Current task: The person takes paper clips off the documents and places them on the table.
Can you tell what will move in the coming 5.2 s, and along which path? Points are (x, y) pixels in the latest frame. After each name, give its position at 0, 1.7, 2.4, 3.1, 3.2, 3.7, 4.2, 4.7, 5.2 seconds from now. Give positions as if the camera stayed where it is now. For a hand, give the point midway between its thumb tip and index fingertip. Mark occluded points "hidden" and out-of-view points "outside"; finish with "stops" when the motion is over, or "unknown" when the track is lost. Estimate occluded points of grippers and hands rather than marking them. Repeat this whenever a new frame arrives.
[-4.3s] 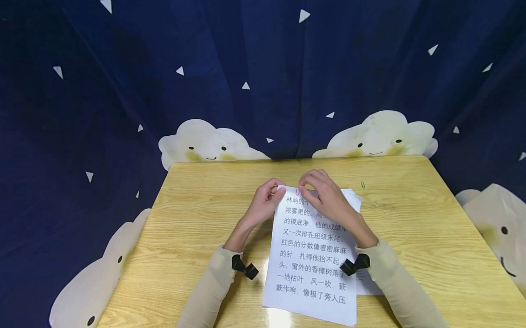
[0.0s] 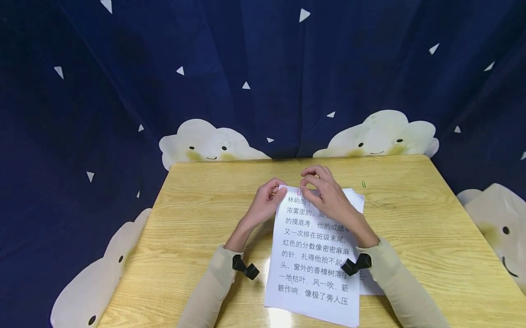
document with large Chinese text: (315, 251) (316, 250) (316, 250) (316, 250) (315, 250) (315, 250) (311, 249) (310, 242) (306, 240)
pink paper clip: (299, 191) (300, 191) (299, 191) (299, 191) (299, 191) (300, 191) (302, 185) (314, 177) (313, 178)
left hand: (290, 190) (290, 190) (290, 190) (290, 190) (290, 190) (290, 189) (287, 188) (284, 185) (280, 183)
right hand: (304, 189) (304, 189) (304, 189) (304, 189) (304, 188) (303, 188) (306, 184) (318, 177) (318, 177)

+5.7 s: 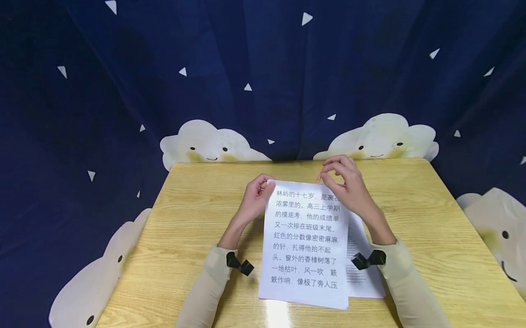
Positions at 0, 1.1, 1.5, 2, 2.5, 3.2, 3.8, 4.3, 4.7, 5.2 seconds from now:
document with large Chinese text: (306, 240) (302, 236) (300, 235) (296, 231) (289, 228) (280, 227) (272, 228) (268, 234) (262, 236) (255, 236)
pink paper clip: (319, 178) (333, 175) (336, 172) (341, 171) (349, 171) (354, 174) (363, 181) (369, 186) stops
left hand: (278, 183) (273, 181) (272, 181) (267, 180) (260, 179) (252, 179) (244, 183) (242, 188) (238, 191) (232, 191)
right hand: (324, 176) (338, 170) (341, 170) (347, 169) (354, 168) (357, 170) (366, 177) (371, 183) stops

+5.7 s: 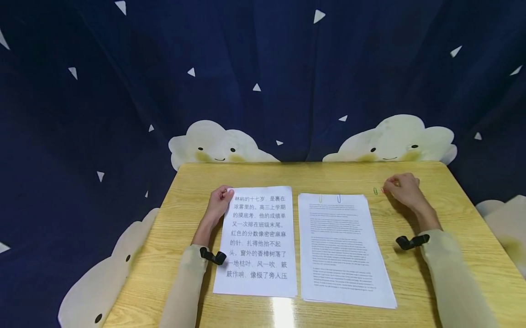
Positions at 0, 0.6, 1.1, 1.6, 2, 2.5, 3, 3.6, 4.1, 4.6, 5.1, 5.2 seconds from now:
blue paper clip: (339, 199) (339, 199) (339, 199) (339, 199) (339, 199) (339, 199) (339, 197) (342, 194) (343, 191) stops
left hand: (236, 191) (239, 190) (239, 190) (277, 184) (305, 190) (311, 196) (310, 194) (310, 193) (308, 191) stops
right hand: (387, 184) (388, 188) (390, 192) (384, 194) (381, 195) (378, 196) (373, 195) (364, 184) (348, 186) stops

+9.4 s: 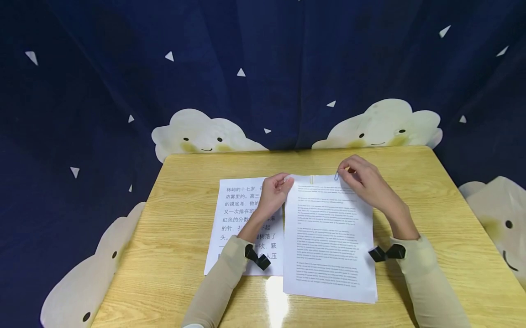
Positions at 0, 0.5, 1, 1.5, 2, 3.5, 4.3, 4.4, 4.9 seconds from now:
blue paper clip: (337, 176) (340, 174) (344, 172) (347, 170) (361, 167) (369, 180) (368, 186) stops
right hand: (341, 172) (345, 170) (348, 168) (352, 167) (366, 162) (373, 176) (371, 182) stops

